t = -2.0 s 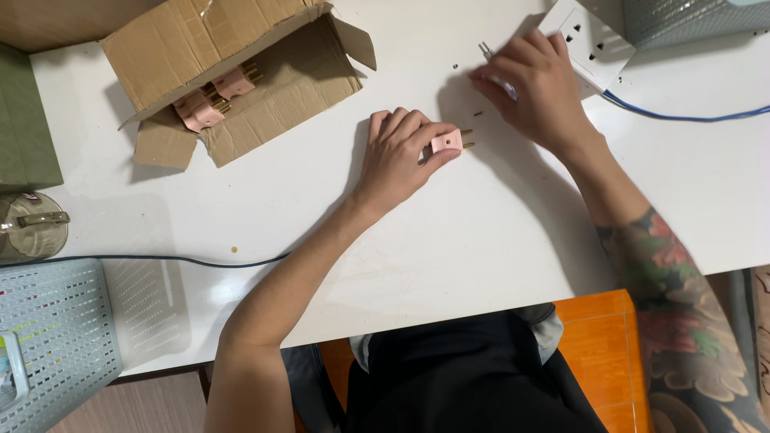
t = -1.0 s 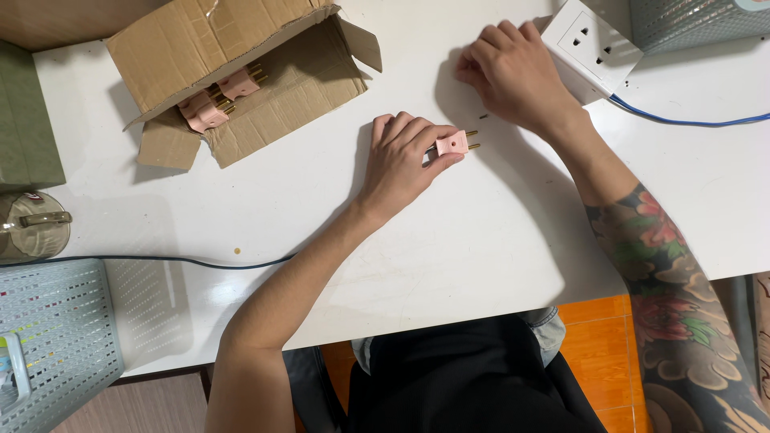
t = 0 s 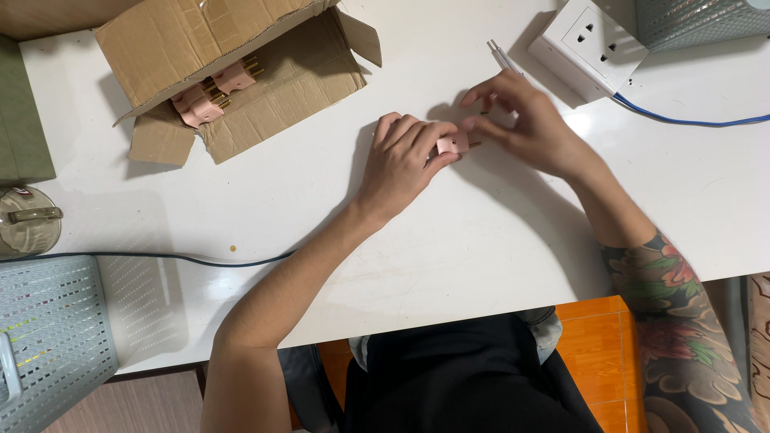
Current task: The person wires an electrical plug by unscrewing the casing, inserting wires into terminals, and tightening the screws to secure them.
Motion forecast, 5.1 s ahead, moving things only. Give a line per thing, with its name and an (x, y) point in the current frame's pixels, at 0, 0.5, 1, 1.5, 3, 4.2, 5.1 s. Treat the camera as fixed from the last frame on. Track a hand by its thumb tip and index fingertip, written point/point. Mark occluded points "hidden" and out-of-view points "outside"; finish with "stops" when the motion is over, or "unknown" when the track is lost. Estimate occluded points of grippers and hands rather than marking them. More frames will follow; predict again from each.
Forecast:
pink two-pin plug with dark cord: (452, 143) (458, 135) (434, 95) (457, 115) (421, 87) (423, 92) (435, 120)
clear-handled tester screwdriver: (510, 70) (510, 70) (510, 70) (510, 70) (488, 133) (480, 133) (474, 130)
left hand: (460, 151)/(448, 135) (454, 143)/(451, 140) (423, 91)/(427, 103) (458, 120)/(457, 128) (418, 101)/(413, 86) (423, 110)/(415, 93) (428, 133)/(425, 124)
right hand: (467, 123)/(466, 105) (488, 114)/(493, 105) (480, 114)/(488, 108) (462, 124)/(468, 121) (481, 126)/(484, 121) (480, 129)/(478, 127) (467, 149)/(487, 123)

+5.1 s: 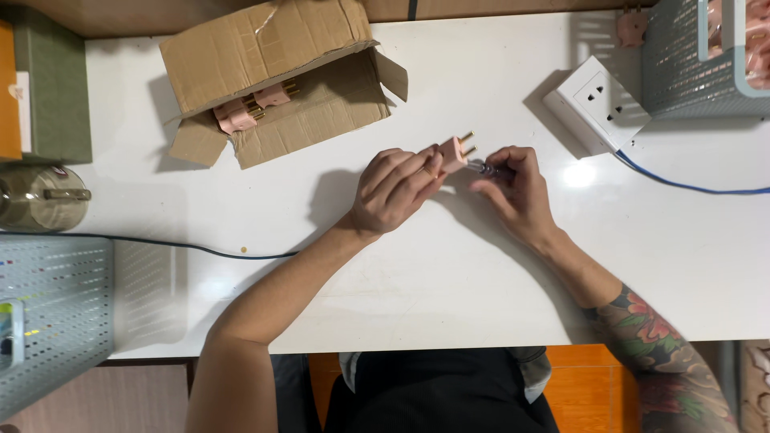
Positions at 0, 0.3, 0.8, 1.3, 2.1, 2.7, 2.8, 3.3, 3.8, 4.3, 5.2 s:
pink two-pin plug with dark cord: (451, 154) (455, 175) (456, 177) (456, 176) (455, 174) (455, 167) (455, 169) (448, 156) (445, 149) (435, 127) (443, 132)
clear-handled tester screwdriver: (485, 167) (493, 173) (499, 179) (501, 179) (496, 177) (502, 169) (500, 171) (502, 174) (489, 176) (483, 162) (482, 173)
left hand: (444, 165)/(442, 157) (444, 179)/(442, 181) (439, 180)/(438, 184) (440, 180)/(439, 183) (440, 178)/(438, 182) (440, 169)/(440, 176) (441, 172)/(440, 178) (434, 161)/(434, 169) (432, 156)/(432, 165) (430, 144)/(424, 117) (440, 146)/(437, 137)
right hand: (476, 183)/(497, 162) (493, 174)/(483, 168) (504, 171)/(490, 174) (484, 190)/(493, 179) (499, 181)/(482, 176) (488, 179)/(500, 166) (491, 178)/(498, 167) (488, 178)/(494, 166) (487, 177)/(480, 181) (490, 170)/(488, 155) (483, 177)/(479, 163)

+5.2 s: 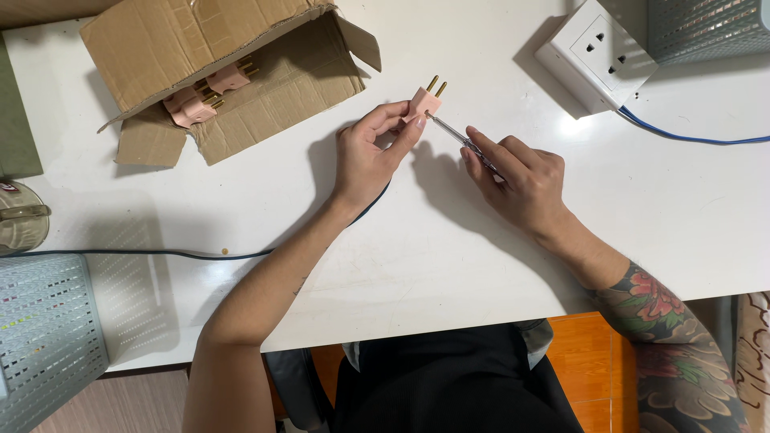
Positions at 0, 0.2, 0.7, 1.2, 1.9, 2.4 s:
right hand: (473, 150)/(469, 136) (473, 150)/(469, 136) (472, 150)/(469, 141) (470, 153)/(470, 140) (474, 139)/(453, 157) (457, 156)/(466, 150)

